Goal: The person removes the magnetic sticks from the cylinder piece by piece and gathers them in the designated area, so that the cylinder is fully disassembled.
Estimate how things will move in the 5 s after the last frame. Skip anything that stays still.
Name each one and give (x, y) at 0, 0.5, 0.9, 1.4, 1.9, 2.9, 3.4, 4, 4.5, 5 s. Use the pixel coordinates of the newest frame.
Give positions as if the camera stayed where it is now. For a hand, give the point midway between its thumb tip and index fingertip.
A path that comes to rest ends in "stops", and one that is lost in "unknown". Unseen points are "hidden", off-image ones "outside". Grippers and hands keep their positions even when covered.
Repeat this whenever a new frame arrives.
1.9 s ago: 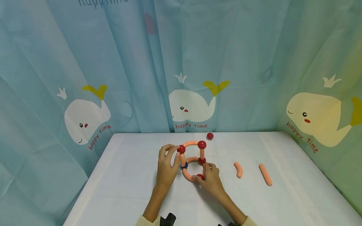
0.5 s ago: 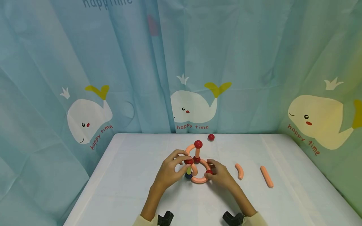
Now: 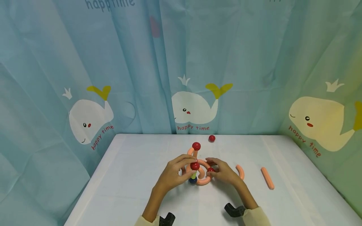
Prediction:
curved peach magnetic stick: (201, 172) (204, 171) (204, 170) (203, 170) (204, 169) (204, 171) (205, 170) (213, 170) (237, 168) (246, 172)
right hand: (213, 166) (213, 164) (212, 165) (213, 165) (211, 163) (207, 167) (208, 167) (216, 162) (240, 158) (251, 164)

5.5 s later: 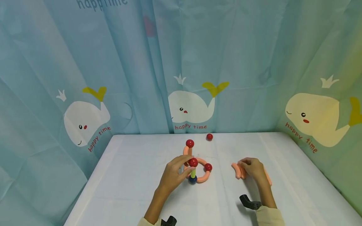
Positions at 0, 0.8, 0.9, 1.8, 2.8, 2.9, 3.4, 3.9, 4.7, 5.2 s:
curved peach magnetic stick: (186, 151) (186, 151) (186, 151) (185, 151) (184, 151) (185, 152) (190, 161) (191, 164) stops
red magnetic ball: (189, 143) (189, 143) (189, 143) (190, 143) (188, 144) (188, 144) (187, 147) (185, 152) stops
red magnetic ball: (193, 163) (193, 162) (193, 162) (193, 162) (194, 163) (196, 163) (201, 164) (204, 166) (202, 163) (201, 163)
right hand: (247, 163) (247, 163) (246, 160) (215, 167) (214, 165) (214, 165) (214, 163) (213, 162) (208, 164) (207, 164)

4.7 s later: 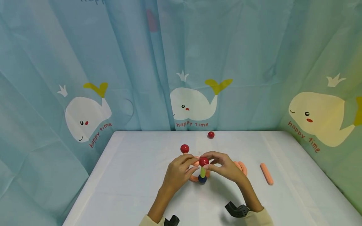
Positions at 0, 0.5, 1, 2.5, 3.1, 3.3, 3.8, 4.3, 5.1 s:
curved peach magnetic stick: (193, 163) (193, 162) (194, 163) hidden hidden hidden (184, 158) stops
left hand: (205, 164) (205, 163) (205, 164) (201, 166) (190, 158) (192, 160) (192, 157) (189, 155) (190, 153)
right hand: (210, 163) (208, 163) (210, 162) (210, 162) (211, 146) (203, 146) (197, 148) stops

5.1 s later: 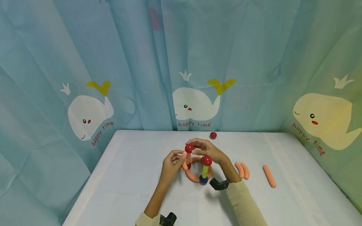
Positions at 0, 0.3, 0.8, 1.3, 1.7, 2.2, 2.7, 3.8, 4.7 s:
curved peach magnetic stick: (184, 161) (184, 161) (186, 161) (172, 161) (160, 169) (155, 170) stops
left hand: (192, 154) (192, 154) (196, 158) (181, 156) (169, 164) (165, 165) (164, 165) (196, 158) (197, 158)

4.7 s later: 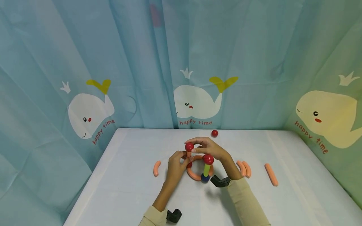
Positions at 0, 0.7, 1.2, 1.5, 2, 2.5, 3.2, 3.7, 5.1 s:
red magnetic ball: (189, 147) (189, 147) (191, 143) (193, 140) (214, 137) (222, 137) (221, 133) stops
right hand: (197, 147) (197, 148) (198, 144) (201, 141) (221, 137) (229, 136) (229, 135) (230, 135) (230, 127)

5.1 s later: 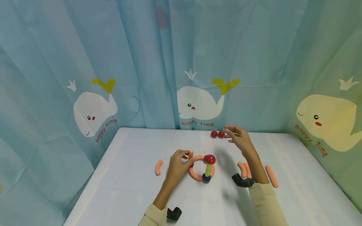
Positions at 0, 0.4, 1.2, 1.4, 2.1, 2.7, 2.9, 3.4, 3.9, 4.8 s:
red magnetic ball: (210, 159) (210, 159) (210, 159) (210, 159) (210, 160) (210, 160) (212, 157) (211, 156) (226, 141) (230, 136)
left hand: (200, 156) (200, 152) (214, 167) (217, 170) stops
right hand: (232, 128) (227, 143) (217, 160) (216, 160) (216, 162) (215, 162) (217, 159) (218, 157) (231, 141) (236, 136)

